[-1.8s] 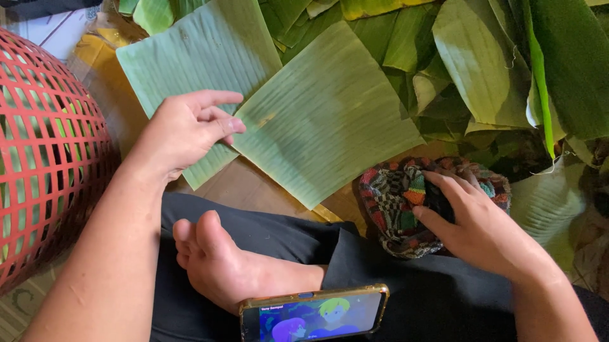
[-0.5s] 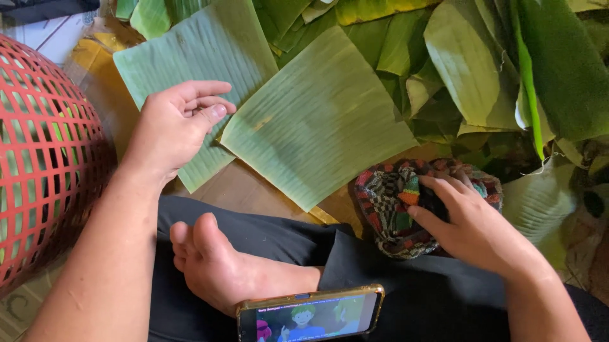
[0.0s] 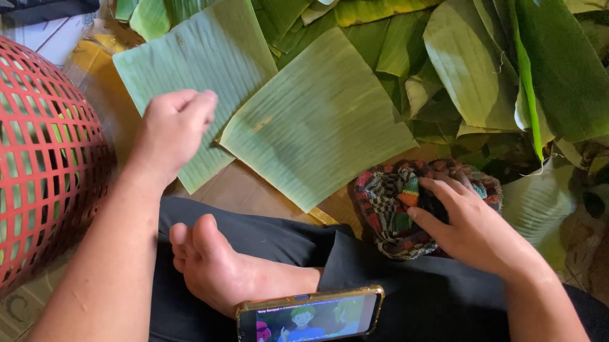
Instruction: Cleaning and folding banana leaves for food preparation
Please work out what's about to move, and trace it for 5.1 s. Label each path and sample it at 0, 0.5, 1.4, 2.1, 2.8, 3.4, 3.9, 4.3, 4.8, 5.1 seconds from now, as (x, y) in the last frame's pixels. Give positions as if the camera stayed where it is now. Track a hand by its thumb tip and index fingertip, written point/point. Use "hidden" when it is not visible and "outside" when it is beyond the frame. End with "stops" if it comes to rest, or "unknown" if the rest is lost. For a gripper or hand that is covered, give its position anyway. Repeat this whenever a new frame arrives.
left hand: (206, 100)/(200, 131) (217, 112)/(230, 111) (223, 108)/(226, 111) (235, 113)/(238, 108) (227, 114)/(236, 102) (197, 77)/(205, 120) (194, 76)/(204, 124) (207, 84)/(216, 111) (224, 96)/(215, 101) (211, 99)/(224, 87)

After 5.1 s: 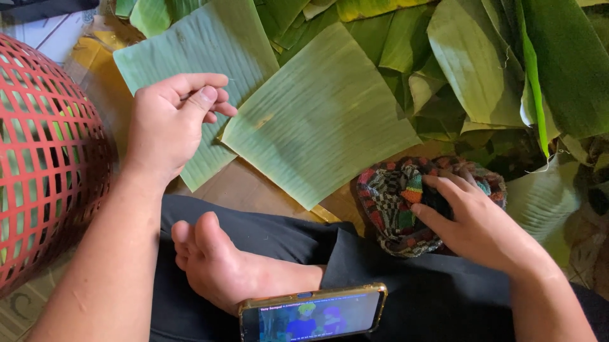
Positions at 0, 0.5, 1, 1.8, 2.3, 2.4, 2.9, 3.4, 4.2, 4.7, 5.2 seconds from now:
left hand: (212, 96)/(225, 84) (202, 80)/(208, 82) (204, 79)/(193, 88) (193, 80)/(201, 63) (118, 44)/(152, 85) (151, 49)/(161, 72) (181, 63)/(191, 71) (177, 61)/(181, 63) (186, 74)/(200, 75) (203, 82)/(214, 70) (189, 66)/(180, 86)

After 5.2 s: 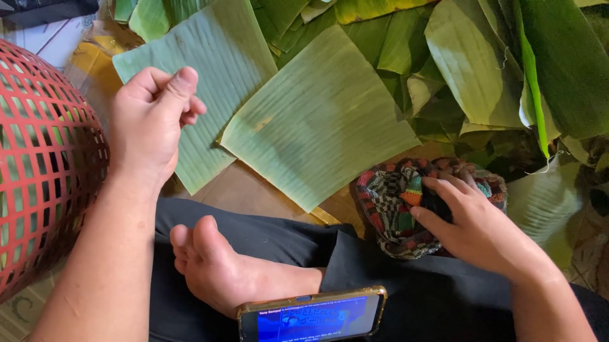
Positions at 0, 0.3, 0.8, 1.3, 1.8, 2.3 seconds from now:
left hand: (188, 76)/(180, 96) (194, 77)/(202, 81) (84, 45)/(123, 92) (77, 48)/(101, 111) (98, 80)/(84, 93) (93, 68)/(132, 67)
right hand: (417, 217)/(429, 183) (417, 216)/(428, 183) (416, 217)/(428, 182) (416, 219)/(427, 187) (414, 232)/(425, 199) (402, 228)/(414, 200)

